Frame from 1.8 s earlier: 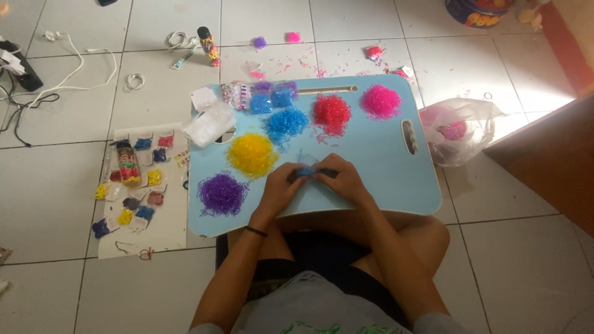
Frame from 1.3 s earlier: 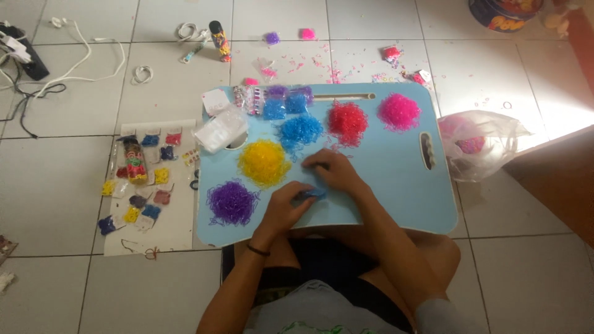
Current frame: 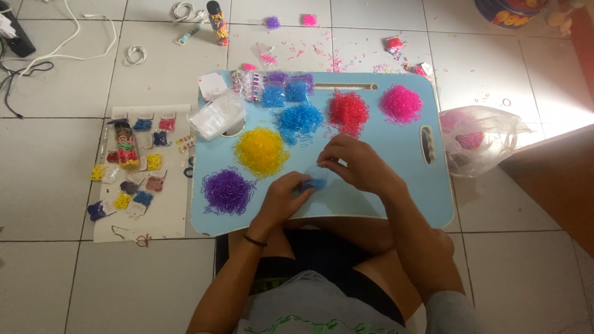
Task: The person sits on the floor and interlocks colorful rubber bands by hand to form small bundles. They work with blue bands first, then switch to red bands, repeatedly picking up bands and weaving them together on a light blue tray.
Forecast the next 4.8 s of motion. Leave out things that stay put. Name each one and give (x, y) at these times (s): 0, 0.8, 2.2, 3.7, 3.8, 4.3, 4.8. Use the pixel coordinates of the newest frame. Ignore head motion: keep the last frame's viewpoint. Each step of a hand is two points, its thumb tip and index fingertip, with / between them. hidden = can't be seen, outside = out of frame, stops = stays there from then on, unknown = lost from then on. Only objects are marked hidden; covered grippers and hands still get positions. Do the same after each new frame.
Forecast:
right hand: (325, 163)/(320, 161) (318, 150)/(317, 143) (322, 134)/(318, 128) (324, 174)/(314, 167) (324, 174)/(313, 167) (324, 150)/(320, 146) (309, 132)/(306, 126)

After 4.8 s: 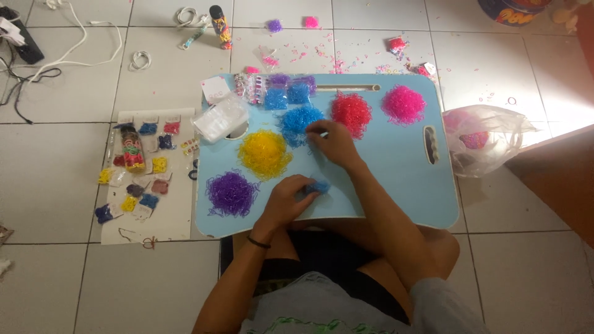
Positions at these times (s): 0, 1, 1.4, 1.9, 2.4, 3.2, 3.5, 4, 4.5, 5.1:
right hand: (312, 136)/(309, 130) (321, 130)/(318, 129) (330, 164)/(325, 164) (328, 178)/(319, 176) (340, 151)/(336, 144) (316, 138)/(318, 131) (318, 136)/(316, 135) (324, 137)/(323, 138) (324, 175)/(318, 173) (312, 190)/(313, 194)

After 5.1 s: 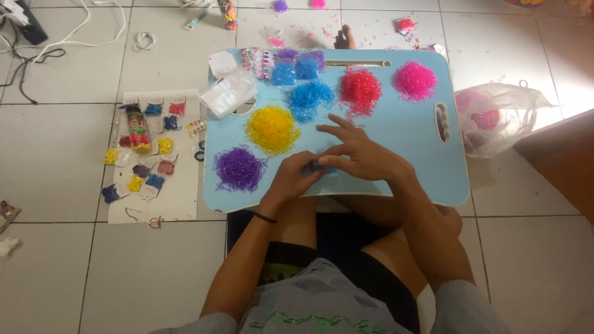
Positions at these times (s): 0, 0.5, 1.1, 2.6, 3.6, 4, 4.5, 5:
left hand: (323, 175)/(323, 163) (320, 174)/(322, 163) (318, 172)/(317, 160) (318, 172)/(319, 160) (319, 170)/(319, 157) (318, 166)/(315, 154) (316, 159)/(315, 157) (319, 163)/(318, 157)
right hand: (321, 159)/(322, 166) (322, 156)/(330, 164) (327, 152)/(330, 158) (317, 152)/(322, 162) (321, 150)/(324, 159) (331, 156)/(333, 144) (337, 159)/(336, 157) (340, 160)/(339, 156)

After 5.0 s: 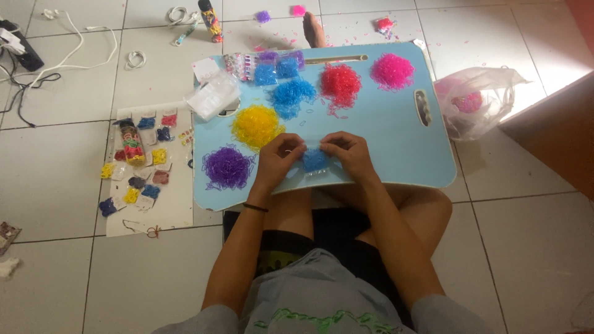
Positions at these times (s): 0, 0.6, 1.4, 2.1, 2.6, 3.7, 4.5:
left hand: (303, 150)/(302, 145) (302, 149)/(307, 147) (308, 150)/(308, 149) (311, 152)/(310, 147) (311, 153)/(310, 150) (308, 148)/(307, 150) (313, 157)/(311, 156)
right hand: (324, 147)/(323, 143) (324, 148)/(323, 146) (320, 152)/(318, 148) (319, 152)/(318, 150) (319, 153)/(318, 150) (330, 143)/(329, 144) (316, 159)/(316, 153)

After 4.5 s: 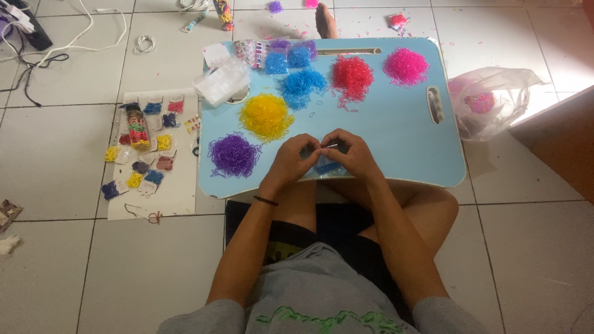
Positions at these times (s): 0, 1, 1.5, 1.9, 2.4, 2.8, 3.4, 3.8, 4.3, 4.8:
small clear bag of blue rubber bands: (328, 164) (323, 163) (320, 161) (318, 157) (314, 154) (319, 165) (319, 165) (320, 164) (323, 161) (322, 157)
left hand: (320, 151)/(318, 150) (318, 150)/(316, 151) (316, 146)/(314, 149) (313, 144)/(312, 147) (309, 141)/(309, 144) (318, 149)/(316, 150) (319, 151)/(319, 150) (318, 151)/(318, 151) (317, 148)/(317, 151) (314, 145)/(313, 148)
right hand: (323, 153)/(323, 147) (326, 151)/(325, 150) (327, 150)/(327, 150) (327, 148)/(328, 149) (335, 141)/(335, 144) (326, 152)/(327, 150) (325, 153)/(325, 151) (325, 152)/(326, 151) (327, 150)/(328, 151) (329, 146)/(331, 150)

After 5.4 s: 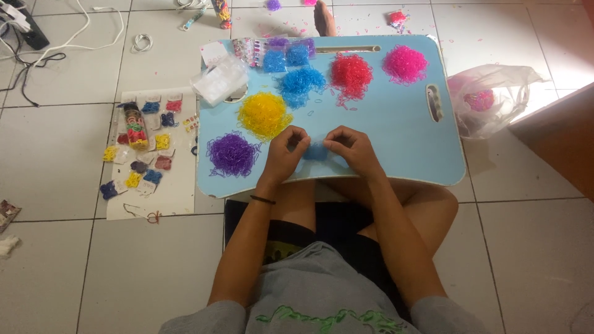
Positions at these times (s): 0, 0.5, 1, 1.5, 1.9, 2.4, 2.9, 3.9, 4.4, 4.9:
small clear bag of blue rubber bands: (316, 151) (319, 146) (318, 145) (322, 144) (319, 139) (318, 148) (294, 65) (261, 62) stops
left hand: (308, 139)/(307, 141) (308, 136)/(306, 135) (309, 136)/(308, 136) (318, 146)/(314, 135) (314, 143)/(311, 130) (312, 149)/(308, 119) (317, 147)/(318, 136) (318, 150)/(321, 143) (289, 130)/(289, 125) (221, 93)/(220, 89)
right hand: (326, 145)/(328, 144) (332, 137)/(331, 137) (327, 139)/(328, 129) (332, 136)/(332, 129) (330, 139)/(329, 129) (318, 140)/(305, 134) (302, 55)/(300, 51) (352, 136)/(352, 146) (358, 147)/(355, 155) (363, 146)/(357, 153)

